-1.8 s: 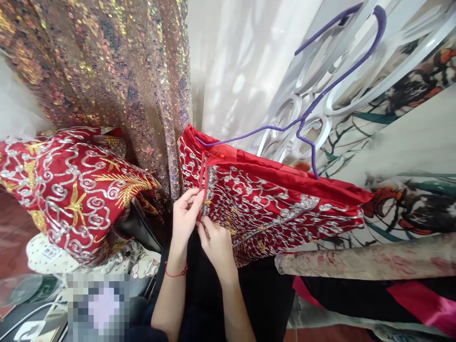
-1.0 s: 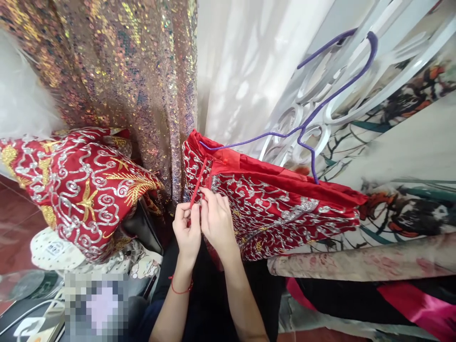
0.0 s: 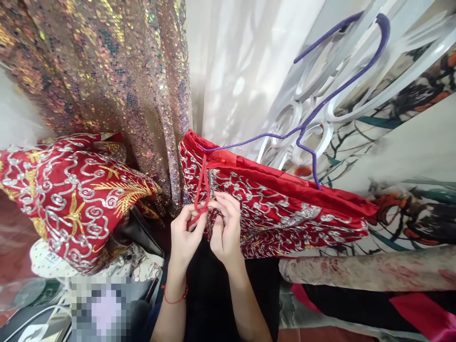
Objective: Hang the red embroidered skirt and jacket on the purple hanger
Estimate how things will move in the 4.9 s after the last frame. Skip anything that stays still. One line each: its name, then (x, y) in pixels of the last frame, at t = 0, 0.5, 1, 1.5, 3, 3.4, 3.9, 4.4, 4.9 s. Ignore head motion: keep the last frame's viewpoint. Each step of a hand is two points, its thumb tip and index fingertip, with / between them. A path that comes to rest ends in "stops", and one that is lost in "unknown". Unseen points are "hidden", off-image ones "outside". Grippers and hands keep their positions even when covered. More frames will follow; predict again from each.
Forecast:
red embroidered skirt: (267, 205) (267, 206) (255, 211) (266, 213) (271, 219) (268, 217) stops
left hand: (206, 213)/(204, 211) (195, 208)/(194, 202) (164, 153)/(162, 156) (204, 167)/(204, 160) (210, 189)/(204, 184) (210, 190)/(206, 185) (211, 181)/(211, 177) (212, 191)/(206, 190) (199, 166)/(198, 167)
right hand: (218, 218)/(218, 197) (210, 214)/(207, 218) (301, 232)/(292, 232) (227, 194)/(224, 188) (211, 179)/(201, 176) (206, 181)/(196, 178) (216, 171)/(209, 168) (209, 178)/(201, 172) (214, 170)/(210, 167)

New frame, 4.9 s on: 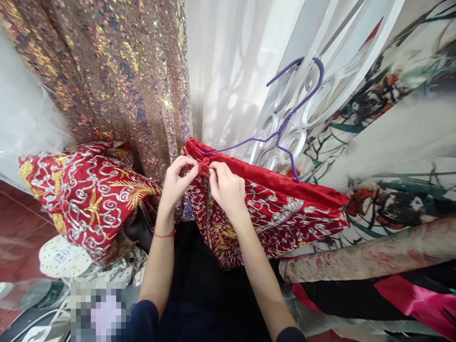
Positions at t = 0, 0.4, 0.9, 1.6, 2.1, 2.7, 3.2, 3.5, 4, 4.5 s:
red embroidered skirt: (256, 209) (264, 211) (239, 219) (244, 204) (241, 201) (240, 204) (248, 208) (249, 210) (246, 210) (252, 216)
red and gold embroidered jacket: (89, 201) (89, 201) (89, 201) (89, 201) (89, 201) (89, 201) (89, 201) (89, 201) (89, 201) (75, 206)
left hand: (199, 167)/(198, 168) (185, 147)/(186, 148) (190, 150)/(189, 149) (197, 139)/(197, 140) (190, 140)/(194, 148) (189, 142)/(191, 152) (197, 151)/(199, 155) (197, 154)/(194, 144) (192, 175)/(185, 168) (182, 232)/(185, 220)
right hand: (211, 170)/(208, 168) (231, 170)/(226, 171) (237, 181)/(231, 179) (326, 194)/(323, 201) (313, 178)/(308, 188) (318, 183)/(316, 184) (343, 195)/(340, 194) (340, 196)/(340, 190) (337, 197)/(346, 190) (108, 240)/(81, 244)

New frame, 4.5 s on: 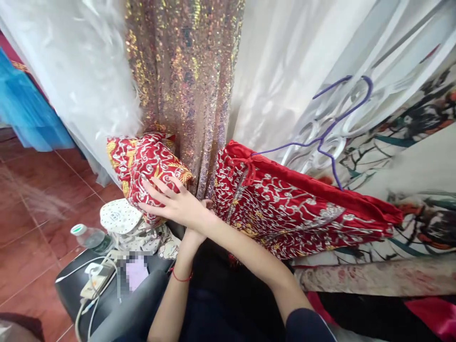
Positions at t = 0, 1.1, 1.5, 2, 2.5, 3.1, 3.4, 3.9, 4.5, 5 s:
red and gold embroidered jacket: (148, 171) (190, 182) (188, 203) (201, 194) (198, 148) (218, 184) (214, 199) (218, 200) (231, 180) (233, 168)
left hand: (210, 213)/(213, 204) (179, 172)/(178, 181) (172, 202)/(170, 204) (185, 218)/(176, 233) (199, 198)/(199, 184) (222, 179)/(213, 164) (250, 151)/(246, 136) (281, 145)/(271, 156) (316, 138)/(304, 140) (224, 175)/(219, 169)
right hand: (164, 201)/(147, 199) (210, 156)/(218, 158) (186, 205)/(196, 184) (209, 162)/(207, 164) (222, 114)/(222, 111) (270, 150)/(266, 148) (269, 152)/(263, 149) (346, 174)/(343, 181) (322, 188)/(327, 188) (358, 188)/(364, 194)

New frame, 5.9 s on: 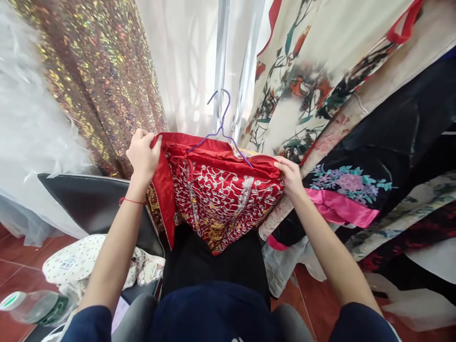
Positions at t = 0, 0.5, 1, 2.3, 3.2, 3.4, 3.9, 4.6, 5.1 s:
red and gold embroidered jacket: (175, 157) (255, 153) (233, 168) (221, 174) (219, 172) (219, 175) (219, 181) (218, 180) (217, 178)
left hand: (159, 136)/(156, 146) (189, 150)/(180, 148) (245, 177)/(236, 168) (209, 188)/(202, 190) (216, 187)/(213, 190) (204, 200)/(204, 203) (198, 219)/(199, 219) (195, 222)/(200, 221) (208, 230)/(204, 230)
right hand: (272, 163)/(272, 168) (354, 140)/(335, 140) (272, 184)/(268, 185) (225, 195)/(224, 199) (216, 188)/(213, 187) (217, 200)/(215, 200) (222, 223)/(219, 224) (217, 223)/(214, 225) (211, 229)/(210, 230)

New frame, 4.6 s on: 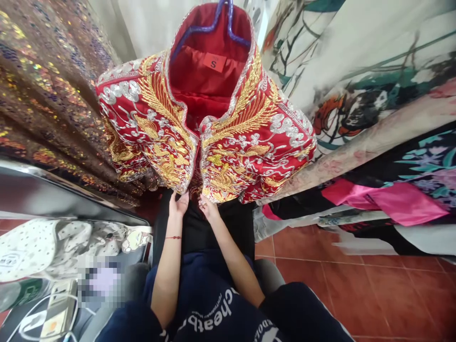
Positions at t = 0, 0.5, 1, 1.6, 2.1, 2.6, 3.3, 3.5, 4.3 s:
red and gold embroidered jacket: (205, 138) (203, 136) (207, 137) (208, 142) (208, 142) (210, 143) stops
left hand: (178, 191)/(184, 189) (193, 200)/(189, 201) (207, 196)/(204, 193) (196, 208)/(194, 204) (203, 205)/(204, 202) (205, 209)/(205, 203) (198, 216)/(196, 212) (197, 213)/(195, 210) (197, 214)/(196, 214)
right hand: (204, 192)/(201, 194) (197, 199)/(196, 199) unknown

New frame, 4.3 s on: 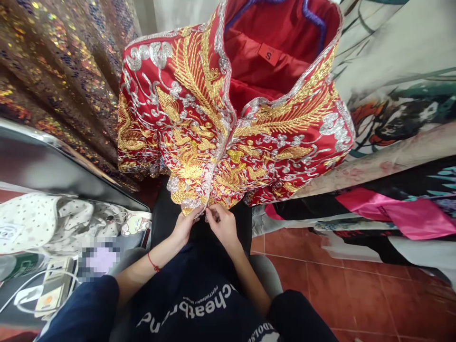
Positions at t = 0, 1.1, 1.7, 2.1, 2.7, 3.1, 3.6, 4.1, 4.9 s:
red and gold embroidered jacket: (227, 138) (225, 137) (224, 133) (227, 132) (227, 134) (230, 135) (233, 121) (234, 134) (227, 133)
left hand: (203, 206)/(201, 205) (202, 206)/(197, 209) (204, 179)/(204, 180) (210, 172)/(210, 175) (211, 167)/(208, 170) (169, 68)/(142, 30) outside/(147, 19) unknown
right hand: (207, 209)/(207, 215) (210, 182)/(208, 187) (206, 176)/(201, 184) (220, 146)/(210, 155) (227, 126)/(216, 135) (276, 132)/(273, 132) (338, 98)/(328, 112) (328, 89)/(322, 117) (223, 136)/(261, 105)

